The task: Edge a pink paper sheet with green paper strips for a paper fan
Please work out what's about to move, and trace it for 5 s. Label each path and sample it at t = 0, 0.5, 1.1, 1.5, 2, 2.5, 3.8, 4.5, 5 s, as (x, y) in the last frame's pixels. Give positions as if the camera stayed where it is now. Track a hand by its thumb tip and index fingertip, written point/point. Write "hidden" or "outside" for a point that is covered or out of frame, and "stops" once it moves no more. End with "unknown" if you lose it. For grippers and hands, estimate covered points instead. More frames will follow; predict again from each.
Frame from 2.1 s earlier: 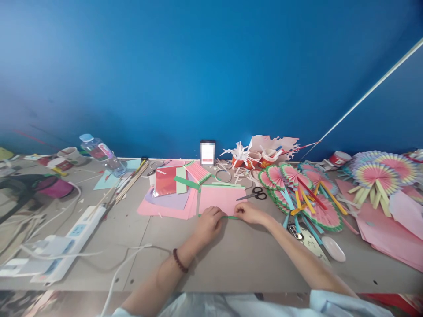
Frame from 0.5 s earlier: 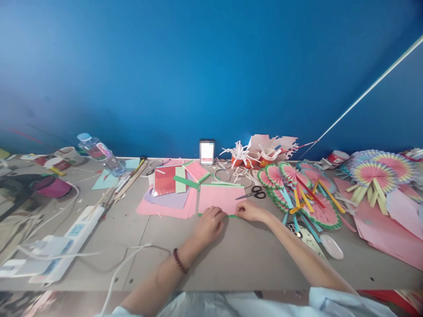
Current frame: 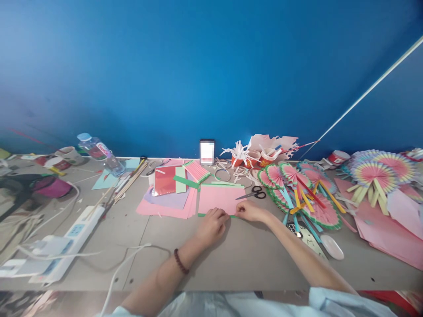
dark green paper strip: (229, 216) (231, 216) (232, 216) (232, 216) (232, 217) (232, 216) (231, 216) (224, 216) (219, 214)
left hand: (221, 223)/(231, 219) (223, 223)/(233, 217) (222, 224)/(233, 218) (224, 226)/(233, 220) (224, 226)/(232, 220) (224, 225)/(232, 220) (225, 227)/(232, 219) (240, 232)/(244, 219) (244, 218)/(243, 217)
right hand: (238, 214)/(238, 216) (238, 214)/(238, 217) (238, 214)/(238, 216) (239, 215)/(239, 217) (247, 215)/(244, 215) (249, 216)/(247, 214) (251, 215)/(250, 214) (253, 215)/(248, 214) (249, 213)/(250, 211)

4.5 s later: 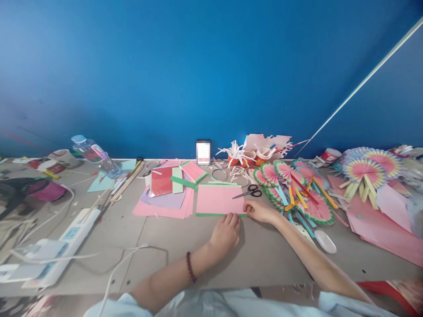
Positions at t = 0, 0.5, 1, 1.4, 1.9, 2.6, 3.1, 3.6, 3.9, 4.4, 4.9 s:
dark green paper strip: (221, 215) (216, 213) (210, 217) (201, 218) (201, 216) stops
black scissors: (251, 192) (251, 192) (251, 192) (251, 192) (251, 192) (249, 193) (252, 196) (253, 208) (251, 209) stops
left hand: (237, 230)/(240, 218) (240, 216)/(240, 215) (241, 209)/(243, 210) (233, 203)/(234, 206) (233, 203)/(234, 207) (230, 201)/(228, 207) (229, 199)/(228, 204) (230, 200)/(227, 207) stops
right hand: (249, 213)/(245, 212) (245, 211)/(246, 209) (250, 210)/(245, 204) (241, 200)/(241, 202) (238, 200)/(237, 201) (257, 194)/(247, 192) (254, 198)/(253, 197) (250, 212)/(252, 209) (249, 213)/(250, 211) stops

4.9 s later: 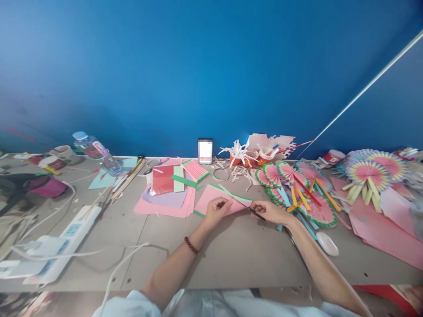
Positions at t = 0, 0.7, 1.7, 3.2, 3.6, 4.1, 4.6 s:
dark green paper strip: (200, 214) (200, 214) (210, 220) (223, 219) stops
black scissors: (251, 210) (251, 210) (257, 201) (246, 204) (251, 199) stops
left hand: (232, 201)/(230, 208) (231, 202)/(231, 207) (246, 226)/(248, 227) (224, 197)/(226, 200) (227, 196)/(227, 198) (221, 196)/(220, 199) (223, 210)/(226, 210)
right hand: (251, 213)/(251, 213) (251, 215)/(250, 215) (256, 204)/(257, 203) (252, 207)/(249, 203) (253, 202)/(254, 203) (248, 198)/(249, 198) (228, 207)/(229, 213)

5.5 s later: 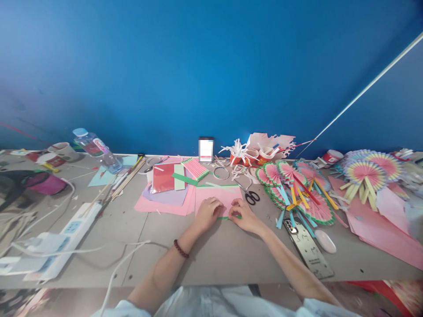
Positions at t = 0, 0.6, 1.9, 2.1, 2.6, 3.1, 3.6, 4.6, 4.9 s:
left hand: (221, 207)/(224, 209) (224, 213)/(225, 212) (226, 217)/(225, 211) stops
right hand: (231, 217)/(229, 218) (230, 217)/(229, 219) (230, 217)/(229, 220) (231, 217)/(229, 220) (231, 217)/(229, 220) (231, 217)/(229, 220) (231, 217)/(229, 220) (237, 231)/(226, 220) (237, 231)/(225, 220)

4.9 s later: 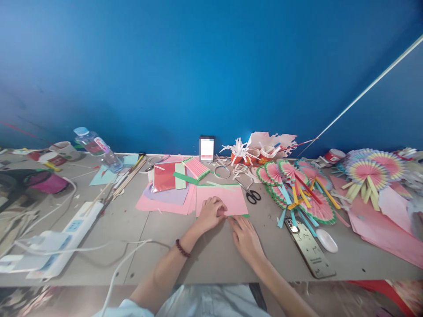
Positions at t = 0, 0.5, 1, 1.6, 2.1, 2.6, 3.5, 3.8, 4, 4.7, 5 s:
pale green paper strip: (218, 184) (218, 184) (218, 184) (218, 184) (218, 184) (221, 186) (219, 192) (216, 195) (216, 192) (216, 197) (216, 199)
left hand: (226, 216)/(226, 211) (225, 214)/(226, 211) (224, 213)/(226, 211) (225, 212)/(226, 211) (225, 210)/(226, 210) (224, 211)/(228, 210) (216, 194)/(215, 190) (212, 191)/(212, 195) (215, 191)/(215, 197) stops
right hand: (238, 230)/(226, 220) (239, 230)/(228, 218) (237, 232)/(227, 218) (237, 232)/(226, 219) (238, 212)/(231, 203) (231, 192)/(228, 193) (229, 194)/(228, 196) (226, 196)/(225, 198) (226, 194)/(225, 197) (229, 180)/(224, 178) (226, 177)/(222, 179)

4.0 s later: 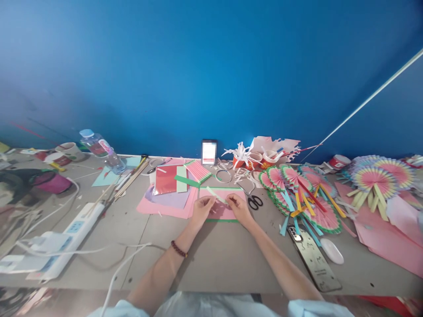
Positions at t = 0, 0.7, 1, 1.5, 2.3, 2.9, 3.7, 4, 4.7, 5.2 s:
pale green paper strip: (217, 196) (217, 201) (217, 203) (215, 198) (220, 199) (223, 204) (222, 202) (224, 206) (214, 202) (210, 195)
thin white tape roll: (224, 175) (224, 175) (223, 175) (223, 170) (224, 202) (224, 200) (225, 199) (230, 199) (228, 202) (235, 202)
left hand: (216, 196)/(217, 201) (218, 198)/(215, 201) (217, 197)/(214, 201) (217, 199)/(214, 205) (221, 215)/(225, 215) (223, 213)/(226, 213) (221, 210)/(224, 210) (224, 212)/(225, 213) (216, 202)/(214, 207) (214, 196)/(211, 200)
right hand: (228, 199)/(227, 201) (231, 184)/(226, 182) (228, 181)/(224, 183) (226, 173)/(225, 174) (228, 203)/(227, 204) (227, 206)/(224, 198) (225, 207)/(223, 196) (228, 205)/(226, 196) (224, 208)/(222, 205) (233, 199)/(234, 199)

